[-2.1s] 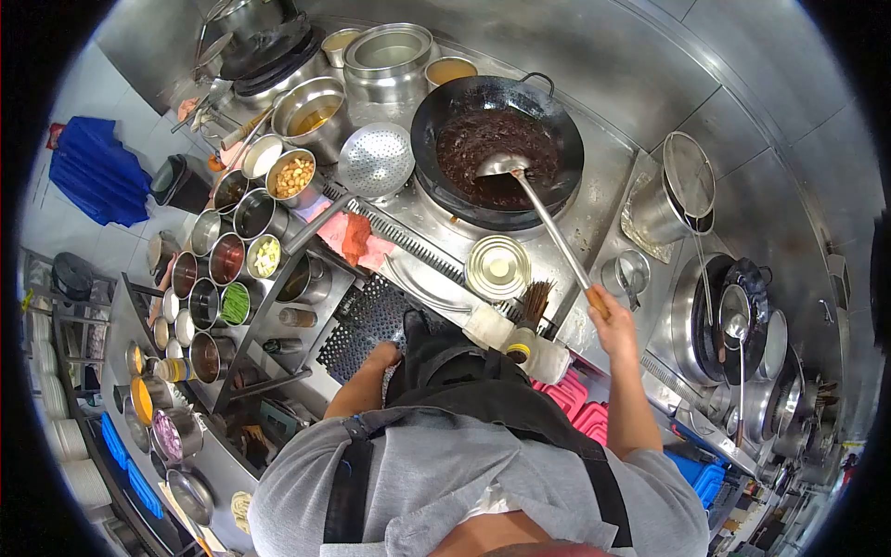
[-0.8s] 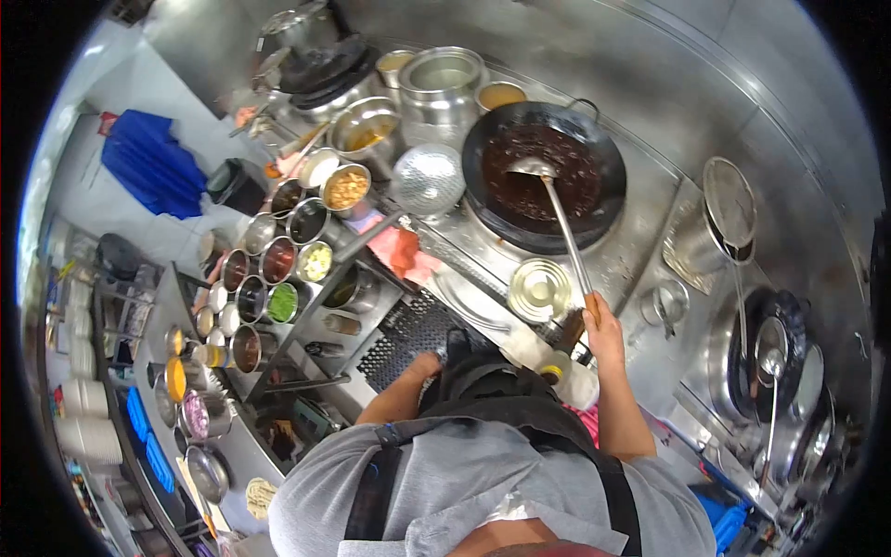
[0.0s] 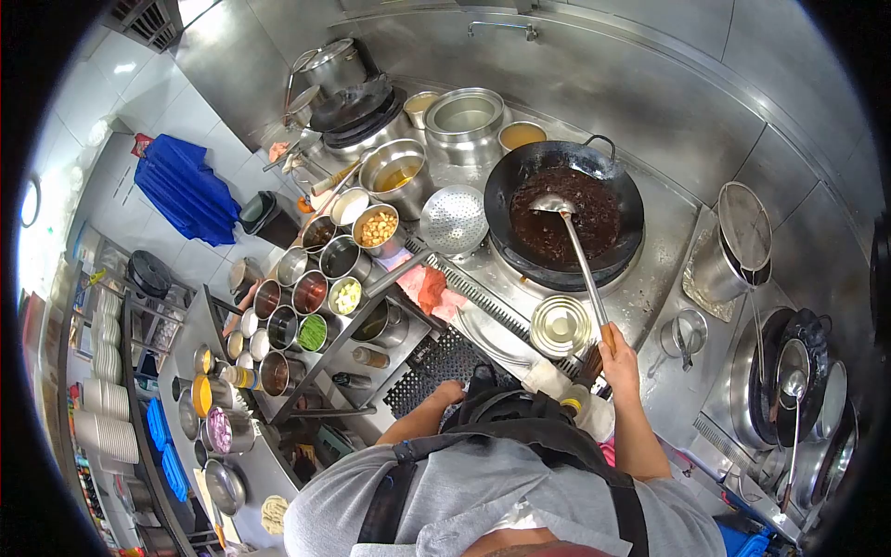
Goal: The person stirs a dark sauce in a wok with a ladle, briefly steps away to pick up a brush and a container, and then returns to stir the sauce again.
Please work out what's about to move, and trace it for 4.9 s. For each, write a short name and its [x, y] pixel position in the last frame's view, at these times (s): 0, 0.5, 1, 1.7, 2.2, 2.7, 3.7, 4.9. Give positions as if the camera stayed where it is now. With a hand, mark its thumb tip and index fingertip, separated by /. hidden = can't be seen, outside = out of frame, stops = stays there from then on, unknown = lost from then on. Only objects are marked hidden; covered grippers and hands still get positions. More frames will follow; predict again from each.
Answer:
long metal ladle with wooden handle: [582, 260] [582, 260] [583, 262] [584, 261] hidden hidden [584, 262] [595, 279]
left hand: [464, 392]/[461, 387] [449, 405]/[445, 403] [461, 398]/[457, 393] stops

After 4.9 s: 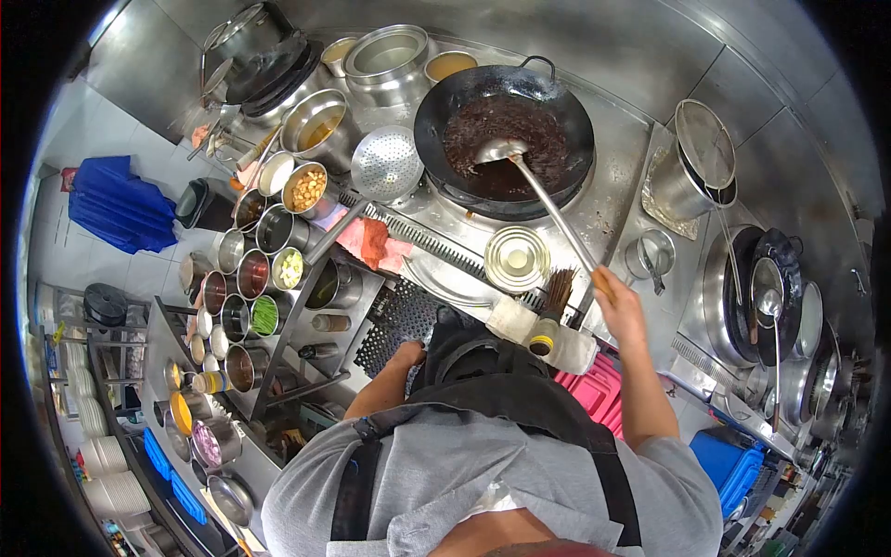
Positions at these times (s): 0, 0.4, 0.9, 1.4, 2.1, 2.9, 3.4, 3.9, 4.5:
long metal ladle with wooden handle: [548, 206] [560, 158] [554, 206] [564, 163] [537, 178] [549, 206] [568, 153] [553, 212] [559, 162]
left hand: [424, 351]/[421, 345] [423, 353]/[418, 346] [426, 347]/[423, 343] [420, 361]/[413, 356] [431, 344]/[429, 338] [429, 350]/[424, 346] [452, 335]/[450, 326] [485, 351]/[489, 343] [487, 345]/[494, 334]
right hand: [597, 285]/[602, 262] [592, 232]/[599, 209] [608, 292]/[615, 267] [595, 237]/[602, 215] [577, 255]/[582, 233] [602, 290]/[608, 267] [605, 228]/[613, 208] [599, 299]/[606, 276] [576, 239]/[584, 220]

